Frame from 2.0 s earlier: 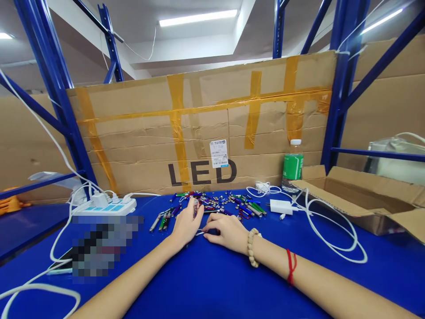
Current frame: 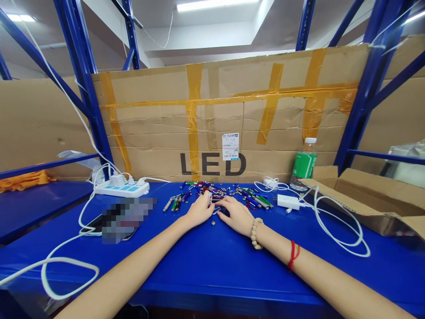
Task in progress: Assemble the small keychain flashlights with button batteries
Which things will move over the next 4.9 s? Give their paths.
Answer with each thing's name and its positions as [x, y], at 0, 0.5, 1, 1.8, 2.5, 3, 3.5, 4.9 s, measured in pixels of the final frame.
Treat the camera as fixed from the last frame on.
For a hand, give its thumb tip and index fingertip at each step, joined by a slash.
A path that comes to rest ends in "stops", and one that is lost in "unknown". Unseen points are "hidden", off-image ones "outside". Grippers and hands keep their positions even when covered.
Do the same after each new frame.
left hand: [212, 203]/[212, 202] [215, 205]/[212, 203] [216, 206]/[213, 204] [222, 198]/[212, 197] [221, 199]/[214, 198] [218, 197]/[214, 198] [220, 199]/[217, 201] [220, 200]/[218, 201]
right hand: [219, 212]/[215, 206] [219, 213]/[218, 215] [221, 213]/[220, 215] [221, 210]/[218, 209] [222, 201]/[216, 195] [218, 207]/[216, 209] [219, 207]/[221, 216] [222, 204]/[222, 208]

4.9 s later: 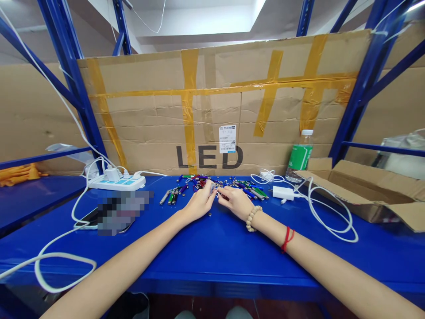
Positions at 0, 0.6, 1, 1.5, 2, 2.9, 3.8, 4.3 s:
silver flashlight body: [212, 189] [205, 185] [207, 188] [180, 172] [181, 181] hidden hidden hidden
left hand: [217, 192]/[214, 192] [218, 190]/[211, 187] [221, 199]/[212, 191] [189, 179]/[184, 175] [183, 196]/[183, 186] [206, 189]/[205, 192] [214, 194]/[215, 198] [193, 174]/[194, 179]
right hand: [219, 195]/[219, 200] [220, 190]/[215, 190] [221, 189]/[215, 186] [220, 203]/[215, 198] [215, 199]/[213, 199] [218, 205]/[217, 205] [216, 194]/[214, 194] [214, 201]/[209, 192]

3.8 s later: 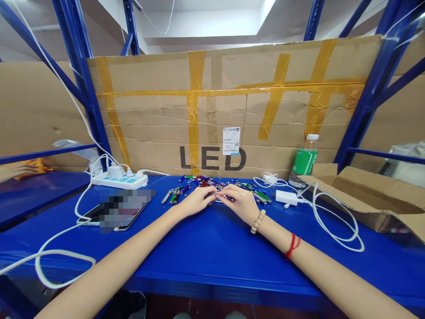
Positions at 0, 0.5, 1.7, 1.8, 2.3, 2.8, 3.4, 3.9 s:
silver flashlight body: hidden hidden [196, 187] [199, 187] [204, 188] [212, 192] [202, 181] [190, 185]
left hand: [217, 196]/[217, 200] [196, 175]/[196, 180] [206, 199]/[201, 191] [211, 201]/[203, 193] [215, 191]/[208, 196] [218, 194]/[216, 201] [206, 181]/[205, 185] [189, 191]/[192, 187]
right hand: [219, 195]/[216, 196] [216, 202]/[211, 193] [214, 205]/[210, 196] [213, 204]/[210, 198] [216, 198]/[216, 198] [220, 192]/[219, 191] [219, 196]/[214, 188] [217, 199]/[211, 197]

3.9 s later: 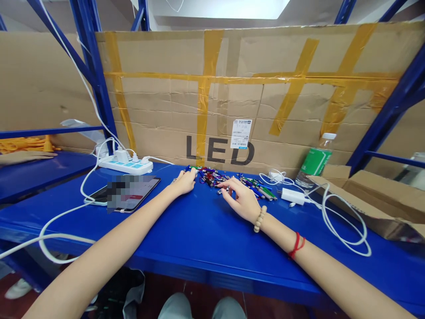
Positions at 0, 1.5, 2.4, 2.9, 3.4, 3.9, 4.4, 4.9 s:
silver flashlight body: [195, 175] [193, 164] [209, 177] hidden hidden hidden hidden hidden
left hand: [194, 180]/[197, 177] [199, 159]/[199, 165] [214, 177]/[211, 184] [211, 176]/[210, 177] [211, 179]/[211, 178] [204, 169]/[203, 172] [187, 182]/[192, 177] [185, 182]/[191, 179]
right hand: [223, 190]/[218, 188] [191, 197]/[191, 197] [206, 189]/[208, 188] [207, 189]/[207, 192] [212, 175]/[210, 176] [212, 175]/[208, 172] [201, 192]/[197, 192] [201, 193]/[198, 192]

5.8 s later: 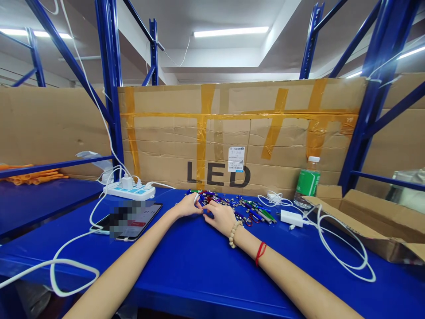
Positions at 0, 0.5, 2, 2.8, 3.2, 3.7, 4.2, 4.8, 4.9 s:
silver flashlight body: [196, 199] [197, 197] [215, 209] [217, 209] [224, 218] [223, 218] [222, 212] stops
left hand: [202, 212]/[199, 204] [210, 203]/[201, 200] [220, 212]/[219, 215] [223, 208]/[220, 213] [229, 218]/[227, 223] [228, 218]/[224, 223] [229, 213]/[226, 220] [229, 213]/[231, 217] [229, 213]/[231, 216]
right hand: [206, 214]/[203, 211] [207, 206]/[206, 207] [223, 211]/[220, 210] [225, 222]/[223, 222] [227, 218]/[228, 217] [227, 211]/[232, 213] [228, 210]/[229, 209] [229, 208]/[232, 213] [228, 209]/[233, 214]

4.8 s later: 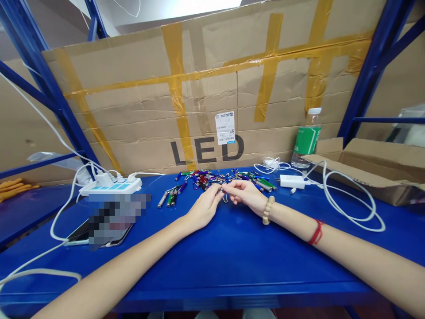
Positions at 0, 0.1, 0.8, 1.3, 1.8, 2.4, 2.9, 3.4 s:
silver flashlight body: [218, 191] [218, 192] [217, 191] [221, 194] [224, 201] [221, 196] [220, 192] [219, 190]
left hand: [223, 193]/[226, 196] [223, 192]/[226, 195] [219, 191]/[223, 195] [224, 196]/[226, 203] [226, 202]/[232, 206] [225, 197]/[233, 194] [224, 195]/[230, 195] [222, 194]/[227, 191]
right hand: [221, 187]/[227, 192] [221, 189]/[228, 193] [221, 193]/[221, 189] [226, 195]/[226, 192] [227, 204]/[234, 204] [224, 197]/[231, 198] [221, 193]/[230, 194] [224, 191]/[225, 192]

